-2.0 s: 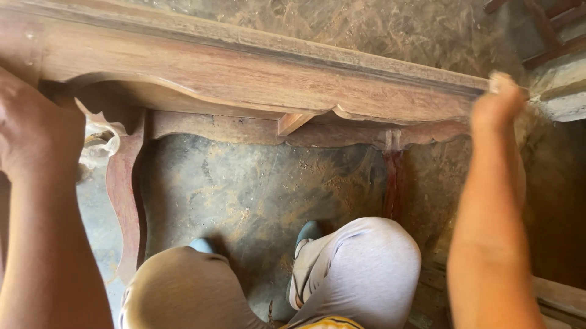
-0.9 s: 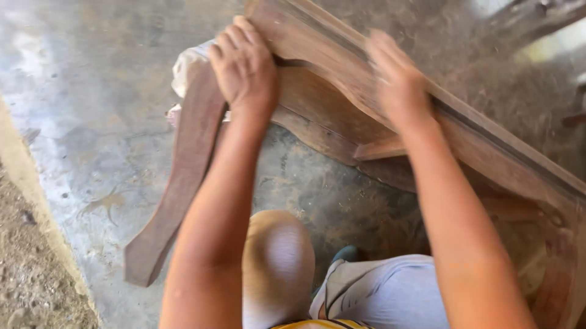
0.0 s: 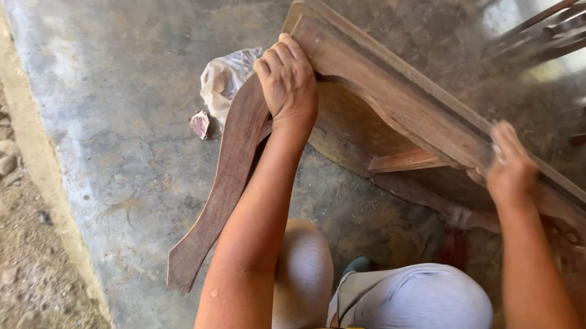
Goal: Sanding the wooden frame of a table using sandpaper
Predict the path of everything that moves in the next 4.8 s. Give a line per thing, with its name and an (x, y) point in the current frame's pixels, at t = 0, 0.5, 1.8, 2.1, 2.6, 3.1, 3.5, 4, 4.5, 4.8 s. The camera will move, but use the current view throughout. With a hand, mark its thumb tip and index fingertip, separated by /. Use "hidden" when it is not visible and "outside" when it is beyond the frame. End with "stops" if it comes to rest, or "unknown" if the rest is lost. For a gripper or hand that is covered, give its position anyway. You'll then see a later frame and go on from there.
wooden table with curved legs: (398, 142) (406, 148) (399, 149) (398, 151) (397, 158) (397, 153) (400, 150) stops
folded piece of sandpaper: (499, 142) (464, 125) outside (580, 214) outside (567, 215) (552, 197) outside (543, 195) outside
left hand: (292, 50)/(278, 32) (292, 51)/(280, 36) (293, 76)/(282, 37) (296, 68)/(278, 49) (295, 76)/(283, 39) (294, 64)/(278, 57) (296, 63)/(279, 51) (291, 72)/(272, 50) (292, 72)/(281, 35) (294, 71)/(284, 32)
right hand: (498, 147)/(493, 125) (470, 131)/(466, 113) outside (578, 225)/(582, 204) (583, 243)/outside (566, 233)/(568, 212) (552, 212)/(557, 193) (577, 238)/(582, 220) (544, 197)/(546, 187) (581, 238)/(580, 217)

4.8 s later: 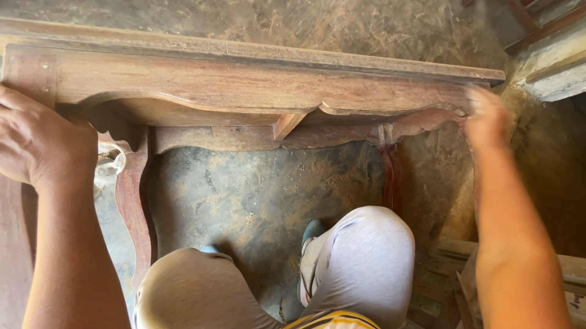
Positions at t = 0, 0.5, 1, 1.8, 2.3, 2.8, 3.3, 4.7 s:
wooden table with curved legs: (288, 111) (287, 114) (299, 109) (299, 109) (271, 117) (281, 109) (277, 117) (289, 118)
folded piece of sandpaper: (476, 96) (334, 100) (452, 158) (240, 59) (435, 99) (192, 71) (465, 100) (425, 106)
left hand: (69, 117)/outside (61, 118)/outside (229, 121)/(232, 62) (245, 100)/(266, 56) (435, 110)/(438, 108) (195, 95)/(212, 64) (457, 124)/(473, 106) (427, 127)/(435, 107)
right hand: (477, 113)/(467, 92) (343, 100)/(335, 97) (477, 152)/(466, 139) (510, 159)/(544, 143) (458, 184)/(502, 169) (466, 184)/(506, 168) (458, 192)/(495, 176) (491, 192)/(471, 192)

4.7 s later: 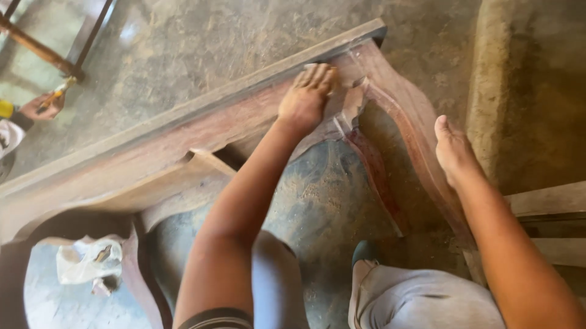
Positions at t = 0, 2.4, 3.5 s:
folded piece of sandpaper: (316, 73) (410, 117) (376, 77)
left hand: (330, 92)/(330, 66) (412, 134)/(418, 104) (397, 104)/(389, 74)
right hand: (442, 117)/(435, 123) (582, 112)/(569, 103) (399, 156)/(442, 118)

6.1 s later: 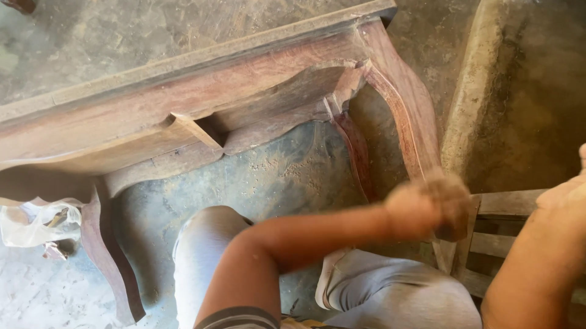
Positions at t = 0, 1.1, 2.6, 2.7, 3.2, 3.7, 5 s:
wooden table with curved legs: (201, 121) (213, 123) (216, 119) (216, 123) (216, 121) (222, 116) (207, 110)
folded piece of sandpaper: (449, 201) (385, 76) (411, 112) (392, 79) (406, 102) (427, 152) (398, 106)
left hand: (440, 215)/(468, 201) (399, 87)/(382, 66) (420, 135)/(418, 110) (403, 101)/(399, 77) (414, 119)/(403, 92) (435, 176)/(433, 148) (403, 126)/(391, 102)
right hand: outside (456, 140)/(453, 144) (456, 141)/(449, 152) (455, 142)/(451, 149) (457, 137)/(455, 144) (463, 138)/(454, 141) (444, 147)/(424, 152)

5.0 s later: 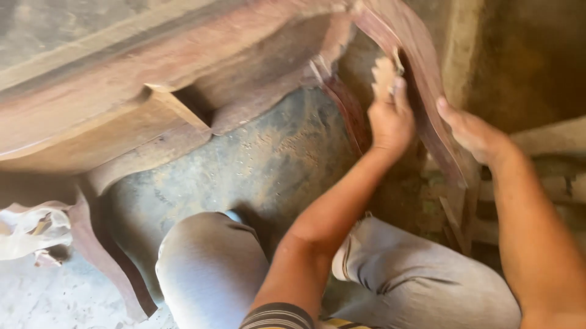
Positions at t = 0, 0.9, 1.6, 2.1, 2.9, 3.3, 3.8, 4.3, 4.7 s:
wooden table with curved legs: (192, 96) (199, 77) (218, 96) (273, 97) (320, 95) (323, 87) (263, 97) (243, 105) (243, 101)
folded piece of sandpaper: (395, 66) hidden (388, 67) (413, 160) (404, 148) (420, 174) (394, 89) (383, 28) (381, 19)
right hand: (443, 105)/(423, 115) (433, 109)/(427, 113) (429, 103)/(415, 101) (427, 102)/(416, 103) (429, 103)/(418, 105) (436, 96)/(426, 95) (433, 96)/(422, 99) (434, 96)/(426, 99) (430, 96)/(421, 101)

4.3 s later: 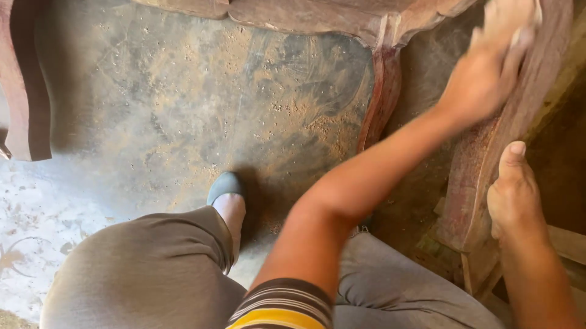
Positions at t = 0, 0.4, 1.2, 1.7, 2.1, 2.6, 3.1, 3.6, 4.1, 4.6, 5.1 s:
wooden table with curved legs: (266, 11) (269, 6) (273, 1) outside outside outside outside outside outside (278, 2) (276, 12)
folded piece of sandpaper: (526, 14) outside (544, 8) (533, 23) (525, 40) (529, 31) (523, 79) (538, 55) (560, 8) (539, 26) (515, 51)
left hand: (521, 46)/(528, 22) (544, 4)/outside (548, 40)/outside (535, 55)/(535, 9) (523, 69)/(524, 30) (528, 60)/(526, 27) (514, 112)/(516, 64) (523, 98)/(525, 55) (545, 61)/(558, 16) (532, 65)/(537, 21) (508, 88)/(512, 54)

